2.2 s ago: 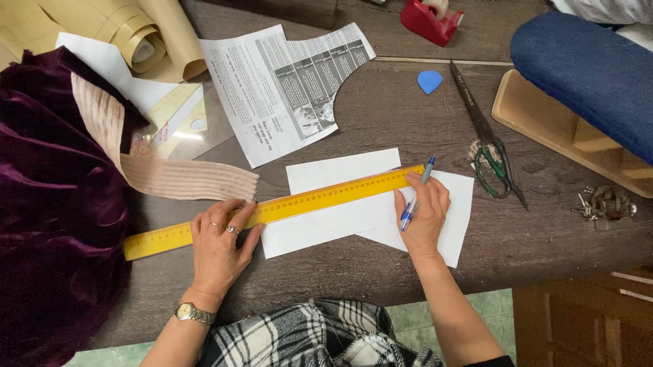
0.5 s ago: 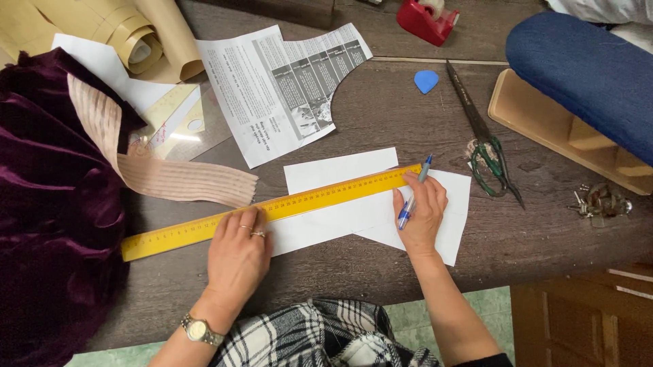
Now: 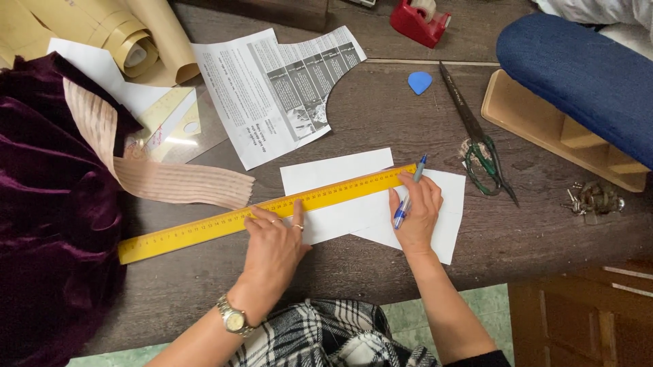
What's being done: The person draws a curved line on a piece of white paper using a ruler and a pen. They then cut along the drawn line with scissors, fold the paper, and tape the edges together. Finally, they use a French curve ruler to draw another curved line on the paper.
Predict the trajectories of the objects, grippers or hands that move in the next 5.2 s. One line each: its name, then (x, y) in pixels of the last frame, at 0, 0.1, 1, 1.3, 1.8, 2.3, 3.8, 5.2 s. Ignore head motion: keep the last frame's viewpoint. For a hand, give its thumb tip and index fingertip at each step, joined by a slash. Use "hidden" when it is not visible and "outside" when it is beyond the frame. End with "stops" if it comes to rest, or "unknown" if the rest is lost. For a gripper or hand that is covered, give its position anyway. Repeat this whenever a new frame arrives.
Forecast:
blue and grey pen: (410, 192) (410, 192) (410, 193) (410, 193) (410, 193) (409, 193) (316, 184) (327, 180)
left hand: (307, 249)/(295, 203) (309, 249)/(297, 202) (308, 246)/(300, 202) (308, 246)/(300, 201) (308, 244)/(300, 202) (323, 244)/(302, 206) (333, 250)/(305, 219) (333, 251)/(316, 204)
right hand: (392, 189)/(398, 178) (392, 189)/(398, 178) (391, 191)/(398, 178) (392, 191)/(398, 178) (391, 191)/(398, 179) (392, 191)/(398, 179) (297, 189)/(296, 189) (309, 186)/(309, 187)

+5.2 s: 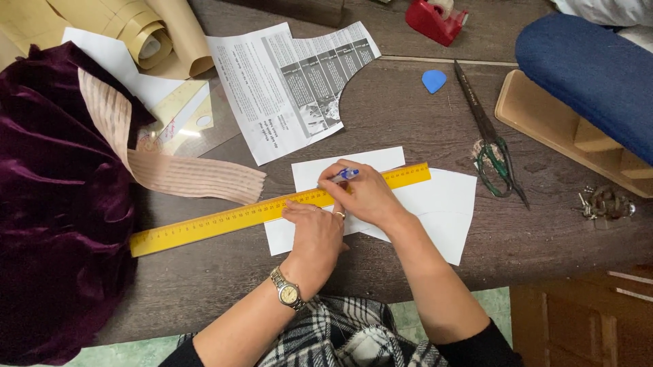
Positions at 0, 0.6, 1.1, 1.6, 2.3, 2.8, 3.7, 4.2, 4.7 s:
long yellow ruler: (282, 208) (281, 208) (280, 207) (279, 208) (279, 207) (276, 208) (236, 174) (202, 150) (208, 156)
blue and grey pen: (341, 176) (374, 165) (387, 161) (405, 158) (424, 155) (467, 156) (407, 121) (418, 122) (418, 122)
left hand: (343, 248)/(327, 200) (344, 249)/(334, 193) (344, 250)/(335, 194) (346, 247)/(338, 192) (345, 244)/(339, 192) (320, 227)/(312, 202) (200, 195)/(197, 201) (178, 163)/(174, 167) (265, 215)/(268, 198)
right hand: (323, 182)/(322, 182) (358, 176)/(356, 173) (371, 171)/(370, 169) (387, 165)/(385, 162) (404, 163)/(402, 161) (446, 147)/(440, 144) (424, 125)/(430, 111) (477, 185)/(478, 181) (476, 195)/(479, 191)

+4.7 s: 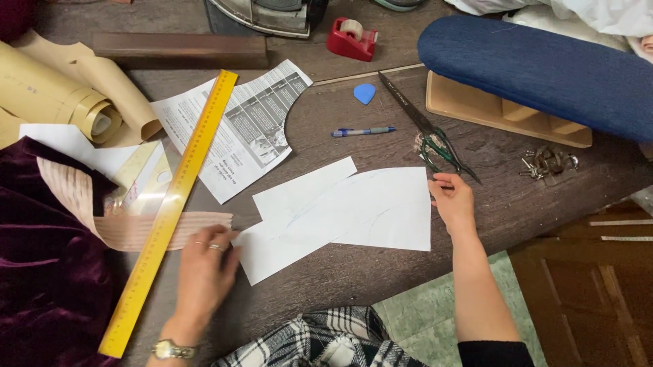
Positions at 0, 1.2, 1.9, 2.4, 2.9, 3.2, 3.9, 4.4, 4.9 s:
left hand: (237, 249)/(236, 232) (280, 265)/(275, 235) (319, 248)/(317, 214) (319, 247)/(316, 216) (320, 246)/(317, 218) (321, 244)/(318, 218) stops

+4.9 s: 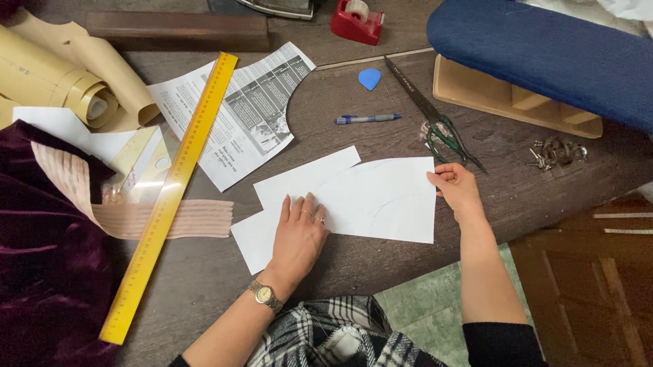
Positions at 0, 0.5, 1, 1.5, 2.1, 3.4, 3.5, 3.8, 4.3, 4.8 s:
green-handled scissors: (433, 115) (433, 115) (433, 115) (433, 115) (433, 115) (452, 120) (451, 122) (441, 144) (450, 164) (470, 170)
white paper pattern piece: (336, 204) (336, 204) (336, 204) (336, 204) (336, 204) (336, 204) (337, 223) (338, 222) stops
left hand: (327, 232)/(321, 208) (326, 233)/(321, 213) (327, 232)/(322, 216) (326, 231)/(322, 217) (326, 232)/(323, 219) (344, 246)/(344, 224) (397, 251)/(395, 225) (421, 259)/(426, 219) (424, 254)/(423, 239) (420, 250)/(420, 235)
right hand: (427, 174)/(438, 172) (428, 174)/(438, 172) (428, 174)/(438, 172) (429, 174)/(439, 172) (428, 175)/(437, 174) (469, 144)/(462, 114) (463, 152)/(451, 125) (448, 160)/(438, 145) (460, 180)/(463, 177) (492, 170)/(470, 180)

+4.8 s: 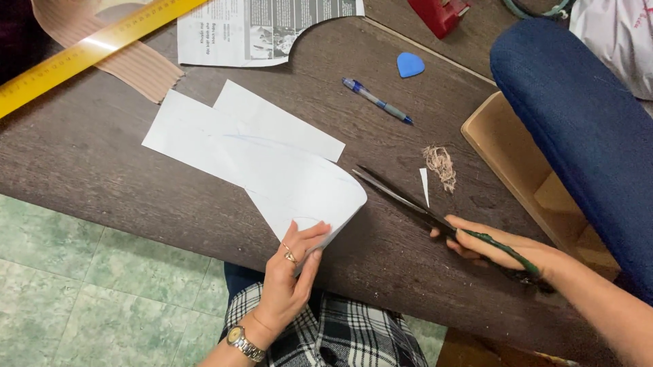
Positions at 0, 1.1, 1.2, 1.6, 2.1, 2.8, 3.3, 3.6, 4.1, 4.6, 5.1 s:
green-handled scissors: (439, 221) (391, 203) (389, 203) (384, 201) (382, 198) (384, 197) (384, 196) (384, 196) (368, 185) (367, 184) (364, 181)
white paper pattern piece: (267, 166) (293, 183) (294, 184) (291, 180) (290, 181) (291, 181) (291, 182) (291, 182) (296, 183) stops
left hand: (317, 251)/(329, 237) (277, 183)/(266, 149) stops
right hand: (459, 236)/(433, 234) (402, 217)/(397, 204) (397, 213)/(391, 202) (394, 218)/(382, 219) (389, 215)/(384, 219) (387, 213)/(399, 218) (386, 212)/(402, 217) (386, 211)/(408, 213) (367, 195)/(379, 184) (363, 195)/(377, 191) (355, 187)/(369, 182)

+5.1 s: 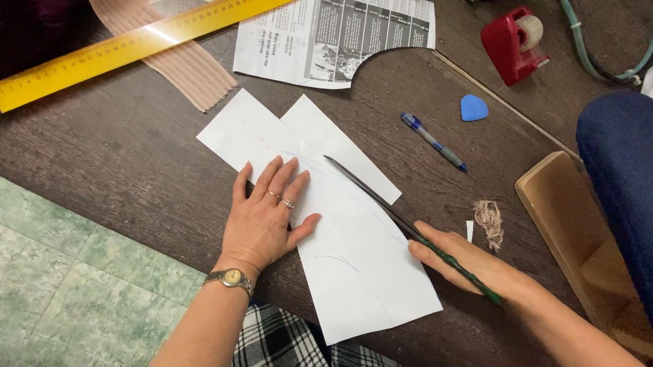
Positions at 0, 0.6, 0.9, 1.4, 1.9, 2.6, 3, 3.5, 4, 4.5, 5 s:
green-handled scissors: (407, 227) (398, 223) (398, 222) (386, 211) (383, 208) (380, 204) (366, 194) (367, 195) (367, 194) (449, 229) (496, 244)
white paper pattern piece: (330, 213) (330, 212) (330, 212) (331, 214) (330, 214) (327, 213) (326, 214) (326, 214) (326, 214) (321, 225) (321, 225)
left hand: (315, 215)/(306, 174) (315, 215)/(306, 174) (315, 215)/(306, 174) (318, 215)/(301, 172) (316, 216)/(300, 171) (317, 215)/(300, 170) (316, 215)/(298, 169) (316, 215)/(299, 169) (318, 215)/(300, 170) (310, 220)/(293, 174) (309, 220)/(292, 176)
right hand: (402, 238)/(409, 228) (394, 237)/(402, 226) (395, 232)/(412, 249) (385, 220)/(400, 218) (377, 215)/(395, 234) (376, 220)/(379, 220) (357, 201)/(378, 220) (357, 201)/(373, 221) (357, 201)/(377, 219) (432, 250)/(455, 229) (482, 277)/(506, 261)

